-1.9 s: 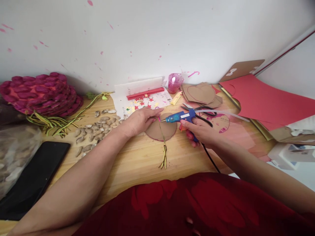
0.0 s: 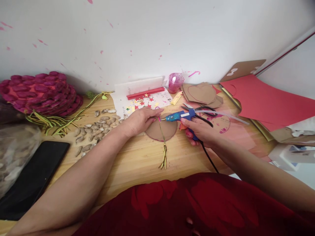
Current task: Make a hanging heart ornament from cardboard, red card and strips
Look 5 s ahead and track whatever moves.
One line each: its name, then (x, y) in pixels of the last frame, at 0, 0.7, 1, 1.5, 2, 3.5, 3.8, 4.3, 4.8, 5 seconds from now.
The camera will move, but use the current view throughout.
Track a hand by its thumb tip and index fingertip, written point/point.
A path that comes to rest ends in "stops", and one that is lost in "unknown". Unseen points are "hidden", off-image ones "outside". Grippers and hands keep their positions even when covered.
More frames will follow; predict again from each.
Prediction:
right hand: (180, 119)/(186, 126) (180, 120)/(186, 127) (181, 119)/(186, 126) (180, 117)/(185, 124) (179, 117)/(185, 123) (180, 118)/(186, 125) (179, 115)/(182, 121) (178, 116)/(181, 121) (180, 118)/(185, 124) (179, 116)/(182, 121)

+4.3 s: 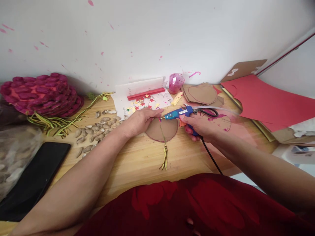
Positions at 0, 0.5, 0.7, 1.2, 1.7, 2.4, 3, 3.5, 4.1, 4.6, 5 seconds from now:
right hand: (178, 116)/(182, 121) (180, 119)/(186, 125) (179, 117)/(182, 122) (179, 118)/(184, 124) (181, 117)/(185, 124) (182, 119)/(187, 127) (181, 120)/(187, 126) (181, 119)/(188, 126) (181, 116)/(185, 123) (179, 118)/(184, 123) (181, 120)/(187, 127)

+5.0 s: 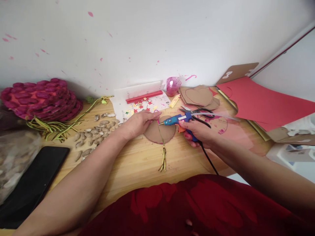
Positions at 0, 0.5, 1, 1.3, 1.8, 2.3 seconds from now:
blue hot glue gun: (183, 119) (187, 129) (219, 136) (215, 140) (251, 134) (265, 137)
left hand: (153, 119)/(162, 115) (152, 120)/(162, 115) (151, 115)/(158, 108) (152, 113)/(151, 113) (177, 129)/(177, 128) (207, 125)/(211, 119)
right hand: (179, 121)/(184, 128) (184, 132)/(189, 139) (215, 142)/(208, 145) (211, 149)/(205, 151) (242, 138)/(232, 140) (262, 138)/(243, 138)

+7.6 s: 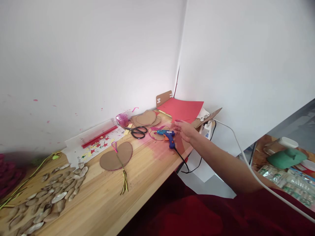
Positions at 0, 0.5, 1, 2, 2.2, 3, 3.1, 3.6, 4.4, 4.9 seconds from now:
cardboard heart with pink loop and yellow tassel: (118, 157) (118, 157) (118, 157) (118, 157) (118, 157) (118, 157) (118, 157) (119, 157) (112, 151) (113, 158)
red card sheet with curved cut edge: (179, 109) (179, 109) (147, 114) (79, 159) (85, 160) (68, 158) (58, 157) (54, 160) (47, 160) (52, 164)
right hand: (172, 124)/(174, 121) (173, 114)/(172, 115) (149, 146)/(139, 125) (108, 138)/(107, 140) (108, 139)/(110, 130) (107, 142)/(106, 136) (111, 145)/(111, 140) (121, 159)/(126, 144) (114, 140)/(120, 137) (112, 141)/(116, 139)

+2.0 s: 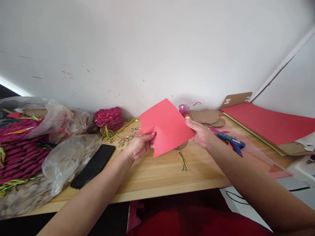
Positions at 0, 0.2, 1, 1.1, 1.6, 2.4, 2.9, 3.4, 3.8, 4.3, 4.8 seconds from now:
cardboard heart with pink loop and yellow tassel: (180, 146) (180, 146) (180, 146) (180, 146) (176, 140) (178, 132) (177, 138) (178, 135) (177, 142) (177, 143) (175, 146)
red card sheet with curved cut edge: (165, 127) (165, 130) (157, 124) (152, 121) (149, 121) (144, 120) (146, 123) (150, 123) (152, 125) (153, 129) (154, 131)
left hand: (157, 133)/(157, 133) (160, 132)/(159, 133) (151, 130)/(151, 129) (147, 127)/(147, 127) (144, 124)/(143, 123) (136, 122)/(136, 118) (142, 123)/(140, 121) (148, 128)/(146, 128) (150, 129)/(149, 126) (147, 125)/(149, 124) (146, 125)/(152, 126)
right hand: (185, 121)/(179, 123) (180, 122)/(179, 116) (178, 124)/(175, 119) (176, 128)/(175, 124) (176, 142)/(183, 132) (182, 124)/(183, 124) (180, 125)/(180, 125) (181, 123)/(181, 124) (178, 127)/(179, 127) (178, 128)/(178, 128) (174, 132)/(175, 132)

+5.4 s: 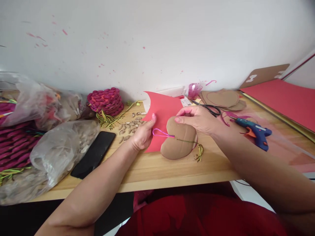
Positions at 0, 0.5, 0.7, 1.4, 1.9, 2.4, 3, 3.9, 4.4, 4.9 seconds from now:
cardboard heart with pink loop and yellow tassel: (179, 139) (172, 135) (173, 135) (171, 137) (170, 133) (165, 126) (164, 126) (176, 97) (172, 98) (175, 95)
red card sheet with curved cut edge: (165, 118) (168, 121) (169, 122) (171, 124) (171, 119) (166, 115) (165, 114) (188, 84) (184, 88) (186, 87)
left hand: (157, 113)/(162, 114) (145, 109)/(160, 118) (154, 118)/(163, 124) (172, 136)/(175, 131) (169, 131)/(171, 130) (164, 124)/(165, 123) (163, 124)/(162, 122) (153, 112)/(152, 116) (167, 122)/(164, 119) (165, 119)/(164, 118)
right hand: (173, 120)/(175, 119) (165, 116)/(166, 116) (165, 117)/(167, 116) (163, 119)/(163, 117) (182, 97)/(181, 97) (182, 97)/(183, 96) (174, 115)/(173, 110) (191, 92)/(192, 87) (188, 95)/(188, 89) (188, 94)/(191, 86)

